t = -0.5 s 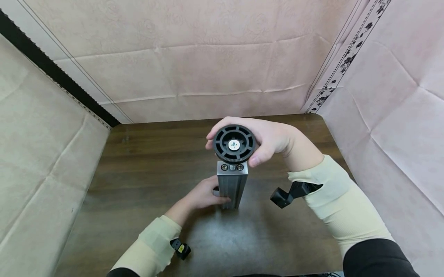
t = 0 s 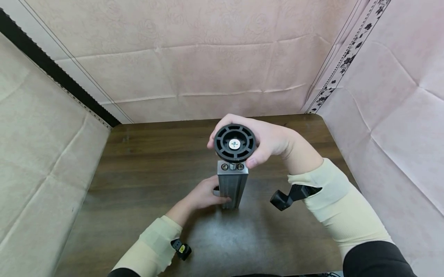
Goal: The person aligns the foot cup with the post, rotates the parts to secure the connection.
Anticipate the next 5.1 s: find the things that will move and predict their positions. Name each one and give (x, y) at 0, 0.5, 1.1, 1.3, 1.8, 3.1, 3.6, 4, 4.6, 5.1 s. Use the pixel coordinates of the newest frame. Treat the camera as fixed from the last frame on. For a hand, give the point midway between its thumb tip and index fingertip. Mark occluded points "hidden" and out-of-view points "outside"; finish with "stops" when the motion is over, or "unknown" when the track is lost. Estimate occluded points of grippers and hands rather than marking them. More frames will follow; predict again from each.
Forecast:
right hand: (226, 153) (228, 152) (227, 149) (228, 149) (227, 145) (225, 141) (231, 137) (231, 137) (227, 139) (225, 140)

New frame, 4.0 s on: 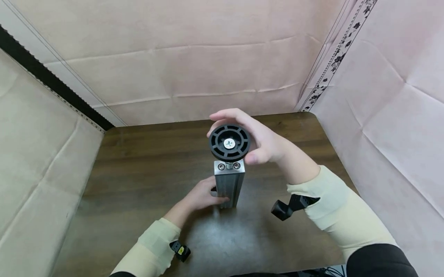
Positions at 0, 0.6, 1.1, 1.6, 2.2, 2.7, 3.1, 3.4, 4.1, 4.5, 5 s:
right hand: (226, 136) (222, 137) (221, 139) (223, 144) (225, 142) (225, 140) (221, 139) (221, 140) (221, 139) stops

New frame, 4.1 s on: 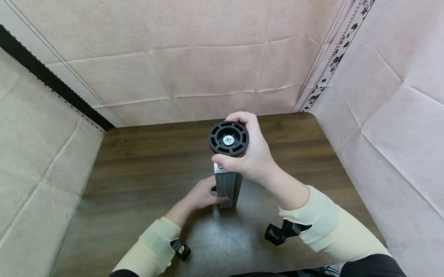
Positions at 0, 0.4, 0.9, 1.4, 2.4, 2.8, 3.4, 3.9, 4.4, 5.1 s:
right hand: (220, 137) (222, 138) (223, 138) (227, 132) (227, 123) (224, 128) (221, 137) (222, 141) stops

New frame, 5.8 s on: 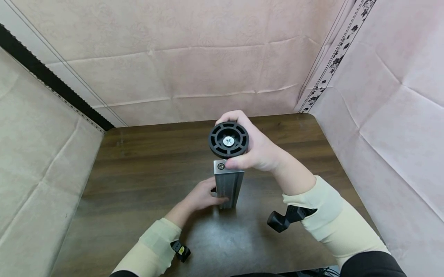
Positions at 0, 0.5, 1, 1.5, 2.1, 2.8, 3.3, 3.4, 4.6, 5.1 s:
right hand: (220, 143) (219, 142) (220, 139) (222, 139) (222, 139) (221, 137) (229, 118) (225, 120) (214, 137) (219, 144)

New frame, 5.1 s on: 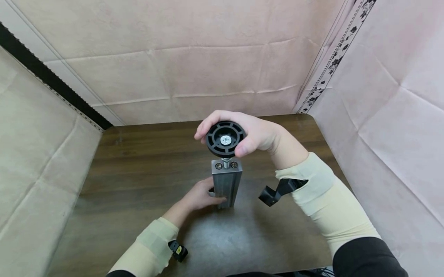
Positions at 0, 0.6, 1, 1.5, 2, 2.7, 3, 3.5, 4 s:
right hand: (217, 143) (216, 144) (216, 144) (217, 141) (215, 141) (217, 139) (218, 139) (218, 138) (225, 130)

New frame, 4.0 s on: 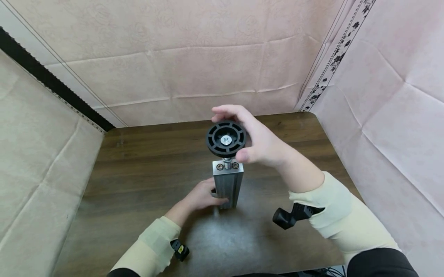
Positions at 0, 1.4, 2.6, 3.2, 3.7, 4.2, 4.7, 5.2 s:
black round foot cup with threaded stem: (226, 140) (225, 141) (229, 140) (229, 137) (228, 135) (229, 134) (230, 132) (229, 130)
right hand: (222, 131) (218, 145) (221, 144) (222, 140) (221, 137) (221, 136) (222, 132) (223, 130)

